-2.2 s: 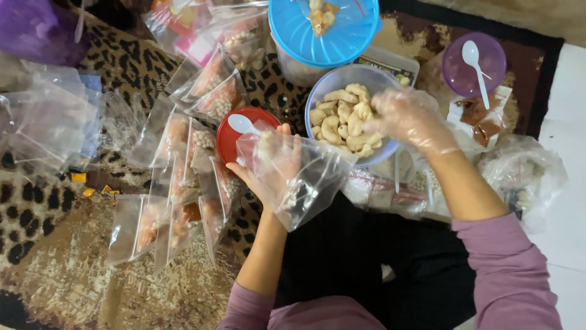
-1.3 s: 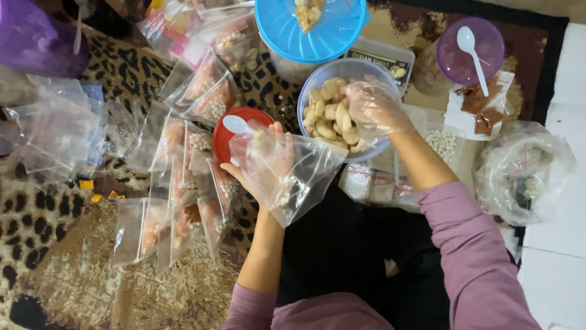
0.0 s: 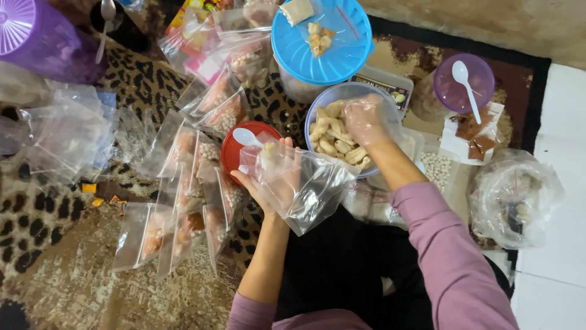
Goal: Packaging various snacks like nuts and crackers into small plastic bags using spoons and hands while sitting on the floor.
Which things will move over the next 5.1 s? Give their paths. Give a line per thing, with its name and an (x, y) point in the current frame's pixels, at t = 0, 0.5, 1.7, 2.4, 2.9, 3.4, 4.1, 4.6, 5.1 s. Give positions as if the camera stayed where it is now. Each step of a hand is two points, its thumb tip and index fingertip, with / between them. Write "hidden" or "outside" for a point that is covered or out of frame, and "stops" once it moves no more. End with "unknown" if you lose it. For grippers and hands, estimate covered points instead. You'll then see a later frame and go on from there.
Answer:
clear plastic bag: (299, 186) (301, 184) (380, 305) (388, 309) (390, 300) (390, 292) (391, 290) (391, 295) (385, 289)
curved pale cracker: hidden (361, 114) outside (373, 285) (384, 262) (389, 257) (392, 253) (391, 259) (387, 254)
left hand: (232, 173)/(269, 146) (232, 173)/(271, 148) (346, 257)/(368, 259) (358, 257)/(385, 252) (357, 246)/(393, 242) (368, 240)/(398, 240) (371, 239)/(403, 243) (373, 235)/(398, 245) (382, 242)/(388, 242)
right hand: (352, 113)/(353, 119) (371, 123)/(372, 107) outside (387, 329)/(375, 315) (377, 320)/(377, 300) (399, 326)/(393, 296) (364, 294)/(373, 269) (379, 307)/(380, 282) (383, 303)/(368, 278)

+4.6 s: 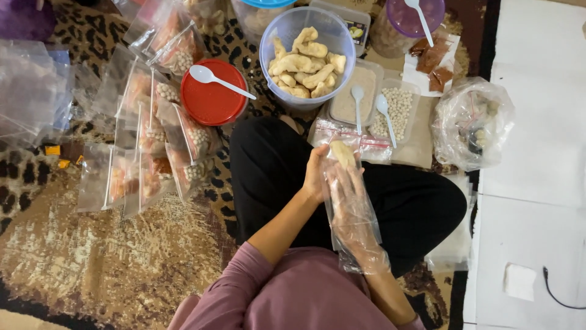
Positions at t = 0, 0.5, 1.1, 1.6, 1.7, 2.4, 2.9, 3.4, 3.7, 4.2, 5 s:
clear plastic bag: (345, 188) (343, 188) (346, 185) (347, 171) (347, 169) (353, 168) (354, 170) (352, 170) (352, 168) (346, 165) (344, 168)
curved pale cracker: (343, 155) (342, 156) (346, 155) (340, 141) (340, 140) (346, 139) (347, 141) (346, 140) (345, 139) (340, 135) (340, 140)
long pale cracker: hidden hidden hidden hidden hidden hidden hidden hidden (311, 56) (372, 103) (356, 191)
left hand: (327, 138)/(353, 148) (337, 146)/(345, 150) (330, 145)/(349, 147) (314, 125)/(342, 125) (313, 124)/(342, 124) (324, 123)/(342, 129) (326, 123)/(335, 131) (325, 124)/(332, 128) (322, 122)/(334, 126) (316, 124)/(343, 122) (316, 125)/(337, 129)
right hand: (334, 197)/(331, 172) (340, 200)/(323, 176) (338, 206)/(335, 177) (414, 185)/(401, 166) (394, 134)/(382, 122) (310, 75)/(307, 71) (304, 41)/(305, 36) (295, 77)/(300, 75) (321, 47)/(317, 40) (397, 104)/(405, 94) (364, 211)/(357, 203)

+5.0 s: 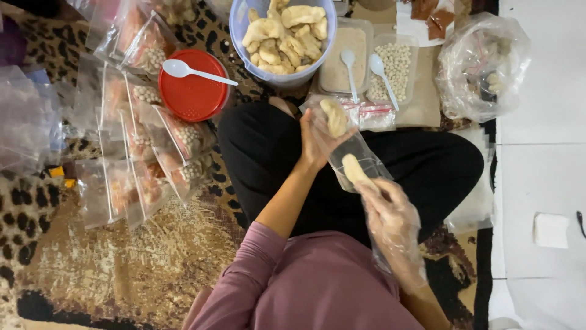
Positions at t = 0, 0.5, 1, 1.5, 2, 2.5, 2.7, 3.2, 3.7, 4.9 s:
curved pale cracker: (335, 117) (334, 115) (332, 114) (336, 116) (337, 117) (337, 116) (339, 113) (346, 112) stops
long pale cracker: (356, 172) (328, 146) (318, 119) (322, 119) (321, 118) (323, 116) (327, 116) (334, 115) stops
round blue lid: outside outside outside outside outside outside outside outside (277, 19) (284, 26)
left hand: (307, 105)/(331, 105) (307, 105)/(332, 104) (307, 104)/(334, 104) (307, 100)/(338, 101) (308, 107)/(328, 104) (306, 107)/(336, 99) (309, 106)/(339, 100) (320, 104)/(340, 98) (321, 103)/(338, 103) (324, 102)/(336, 101)
right hand: (368, 192)/(358, 185) (338, 184)/(327, 164) (324, 156)/(318, 133) (330, 158)/(323, 142) (339, 190)/(322, 165) (342, 50)/(322, 49) outside outside outside (270, 53)/outside

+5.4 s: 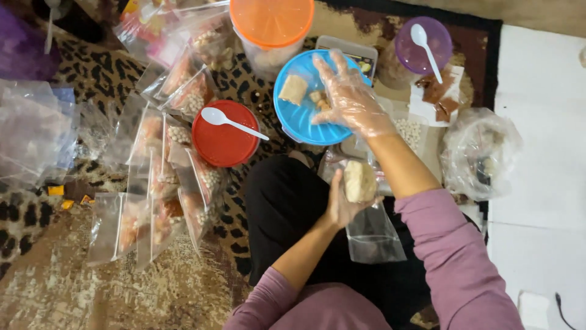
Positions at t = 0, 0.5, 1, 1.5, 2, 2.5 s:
clear plastic bag: (368, 211) (361, 210) (370, 225) (397, 218) (403, 206) (399, 222)
curved pale cracker: (367, 182) (359, 186) (361, 193) (380, 209) (381, 197) (375, 202)
long pale cracker: (353, 181) (345, 184) (348, 191) (375, 208) (376, 198) (370, 219)
left hand: (338, 170)/(365, 166) (329, 174)/(358, 169) (334, 178)/(354, 179) (355, 186)/(355, 182) (351, 191)/(368, 187) (353, 190)/(373, 190)
right hand: (313, 127)/(320, 58) (419, 257)/(408, 248) (353, 268)/(360, 240) (416, 232)/(409, 230) (435, 234)/(421, 225) (428, 264)/(420, 222)

